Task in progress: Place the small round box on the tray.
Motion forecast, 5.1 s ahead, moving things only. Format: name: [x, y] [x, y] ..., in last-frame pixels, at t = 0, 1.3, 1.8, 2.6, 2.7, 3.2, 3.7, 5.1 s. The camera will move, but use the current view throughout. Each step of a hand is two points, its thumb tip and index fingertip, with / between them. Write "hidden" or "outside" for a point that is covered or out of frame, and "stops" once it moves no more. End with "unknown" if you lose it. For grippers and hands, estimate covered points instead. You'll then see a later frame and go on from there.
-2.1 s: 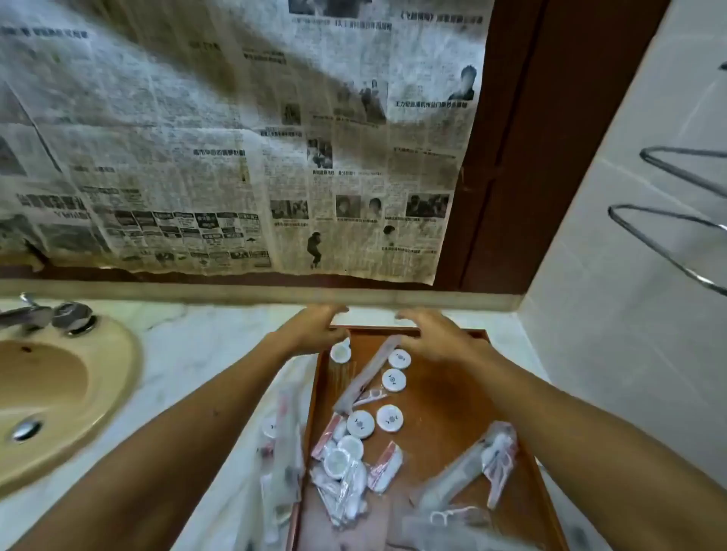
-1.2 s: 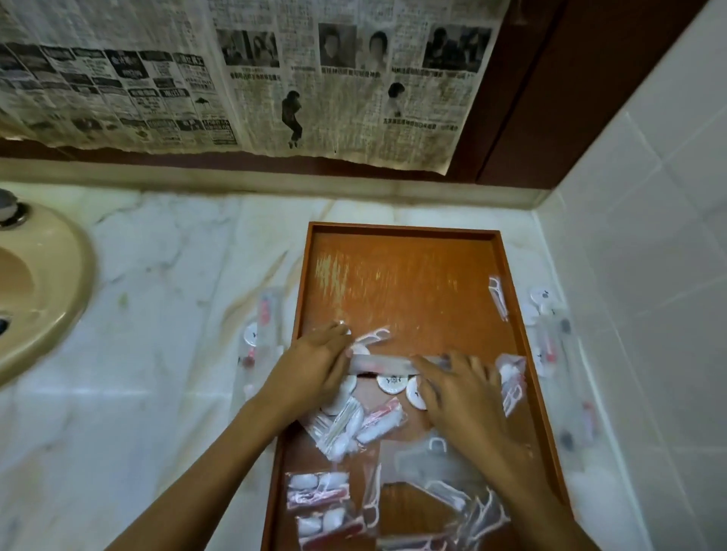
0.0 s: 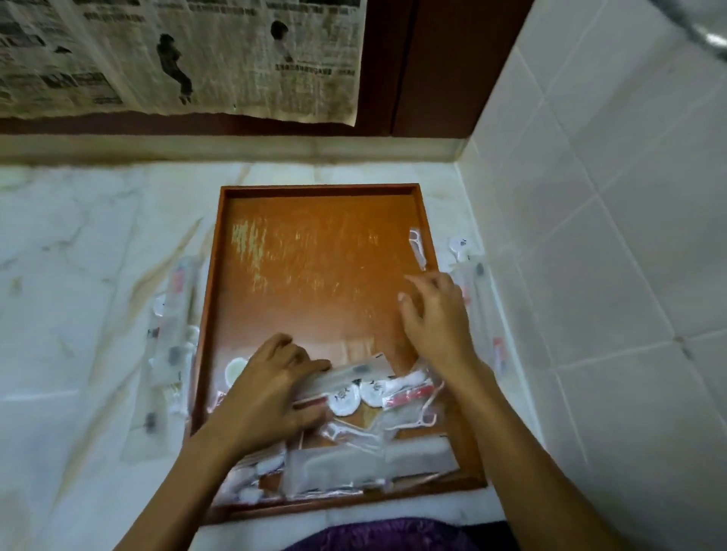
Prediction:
small round white box with green label: hidden hidden [231, 379] [238, 334] [244, 310] [255, 244] [248, 228] [238, 203]
round white box with black logo: [343, 399] [343, 399] [343, 399] [313, 335] [312, 306] [317, 261] [297, 240] [276, 208]
toothbrush and toothpaste in frosted sleeve: [341, 378] [354, 337] [404, 364] [412, 373] stops
cotton packet with red stripe: [407, 393] [329, 356] [343, 354] stops
wrapped floss pick: [417, 248] [341, 315] [382, 330] stops
left hand: [328, 409]/[327, 369] [250, 398]/[251, 377] [248, 376]/[240, 354] [238, 344]/[238, 326] [240, 317]/[239, 305] [239, 248]/[240, 250] [245, 240]/[239, 238] [240, 214]/[232, 214]
right hand: [404, 291]/[408, 271] [364, 371]/[348, 350] [362, 380]/[357, 362] [318, 328]/[300, 318] [320, 299]/[297, 285] [317, 230]/[319, 221] [298, 246]/[294, 228] [273, 217]/[274, 203]

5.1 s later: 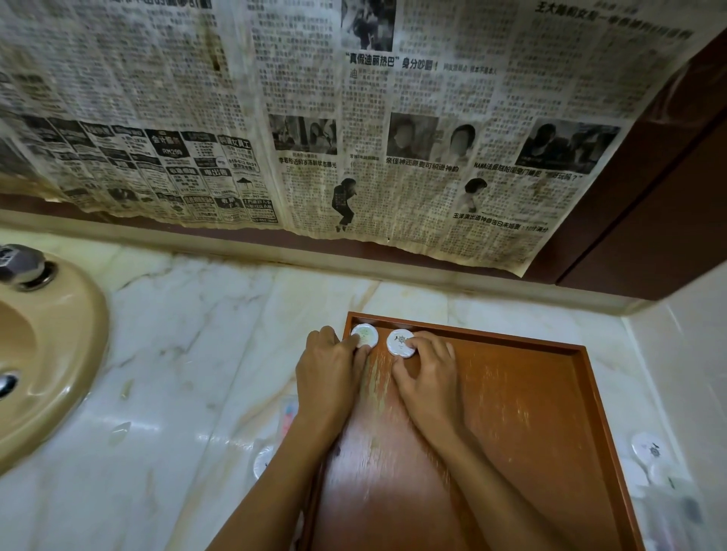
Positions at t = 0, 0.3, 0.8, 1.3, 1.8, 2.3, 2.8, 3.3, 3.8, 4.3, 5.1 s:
small round white box with green label: outside outside outside outside outside outside outside [360, 492] [366, 344] [367, 333] [365, 331]
round white box with black logo: outside outside outside outside outside outside outside [438, 504] [409, 353] [404, 342] [400, 340]
left hand: [364, 349]/[354, 346] [363, 350]/[355, 346] [362, 350]/[354, 341] [364, 346]/[350, 335] [334, 454]/[337, 454] outside outside [351, 477]/[362, 472] [353, 341]/[355, 343] [351, 320]/[352, 314] [367, 342]/[357, 333]
right hand: [400, 358]/[404, 341] [400, 357]/[405, 338] [399, 358]/[405, 341] [399, 357]/[410, 342] [422, 474]/[421, 441] outside outside [452, 513]/[452, 496] [423, 359]/[421, 360] [417, 343]/[419, 346] [396, 357]/[409, 342]

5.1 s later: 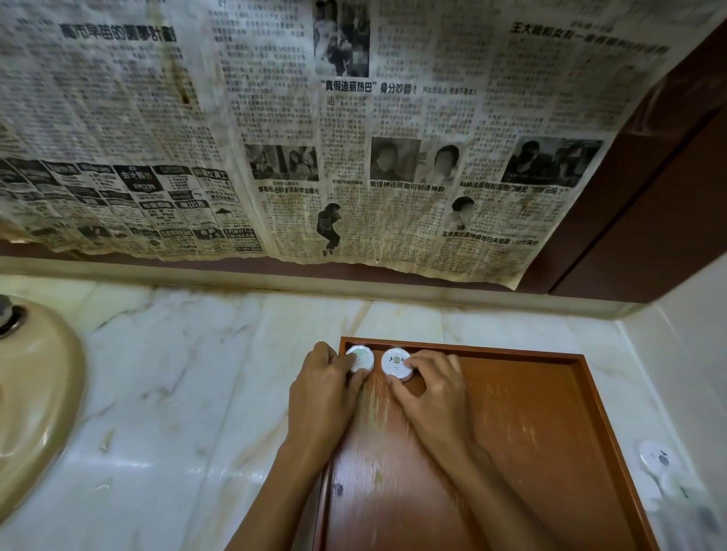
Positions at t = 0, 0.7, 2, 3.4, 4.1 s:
left hand: [362, 368]/[352, 359] [354, 378]/[352, 372] [355, 396]/[352, 379] outside outside
right hand: [393, 381]/[406, 364] [395, 380]/[405, 363] [422, 379]/[432, 382] outside outside

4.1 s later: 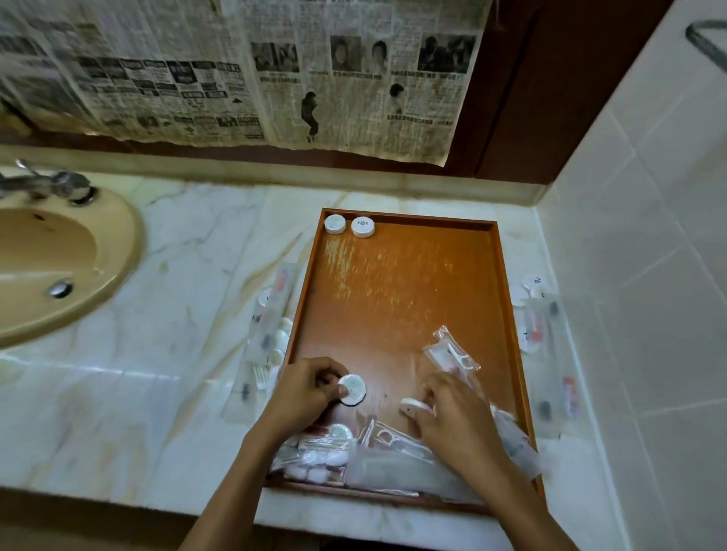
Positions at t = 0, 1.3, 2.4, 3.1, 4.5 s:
small round white box with green label: [351, 390] [310, 260] [330, 213] stops
round white box with black logo: [416, 407] [353, 269] [361, 218] stops
left hand: [346, 392]/[349, 381] [303, 262]/[309, 255] [323, 213]/[324, 210] [338, 220]/[332, 208] [338, 224]/[330, 210]
right hand: [402, 399]/[415, 406] [362, 273]/[362, 255] [368, 222]/[370, 216] [355, 230]/[364, 219] [353, 231]/[364, 219]

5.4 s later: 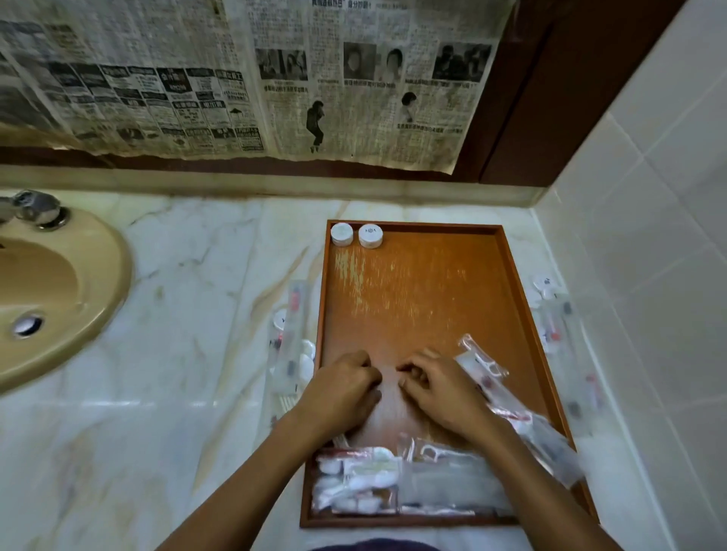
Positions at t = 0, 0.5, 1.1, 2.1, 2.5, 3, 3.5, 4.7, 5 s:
small round white box with green label: [382, 456] [382, 456] [382, 456] [381, 434] [382, 398] [361, 336] [337, 246] [342, 233] [342, 231]
round white box with black logo: hidden hidden [488, 427] [478, 444] [477, 387] [416, 335] [388, 244] [373, 231] [371, 230]
toothbrush and toothpaste in frosted sleeve: [519, 416] [519, 416] [517, 410] [537, 401] stops
packet of cotton swabs: hidden [367, 461] [381, 411] stops
left hand: [382, 385]/[375, 382] [363, 460]/[364, 447] [374, 445]/[370, 449] [370, 443]/[378, 440] [374, 412]/[374, 404] [353, 350]/[356, 335] [329, 246]/[328, 236] [351, 233]/[343, 217] [351, 231]/[341, 218]
right hand: [401, 375]/[395, 365] [434, 460]/[436, 463] [510, 380]/[508, 346] [472, 443]/[480, 440] [483, 384]/[480, 369] [423, 338]/[421, 323] [399, 246]/[394, 234] [367, 237]/[374, 214] [364, 237]/[372, 215]

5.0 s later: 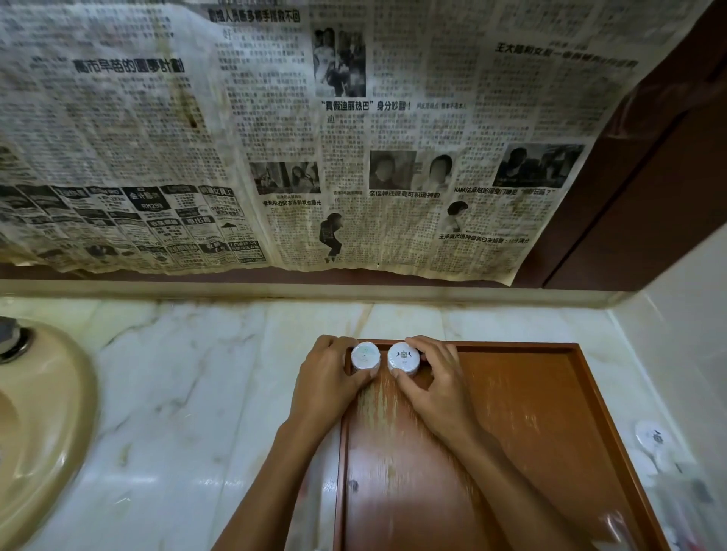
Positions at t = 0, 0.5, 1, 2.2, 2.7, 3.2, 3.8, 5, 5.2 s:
left hand: [378, 363]/[364, 342] [378, 372]/[358, 337] [327, 470]/[321, 445] outside outside outside outside outside/[318, 545] outside
right hand: [395, 370]/[404, 339] [395, 372]/[408, 341] [414, 456]/[416, 434] outside outside outside outside outside outside

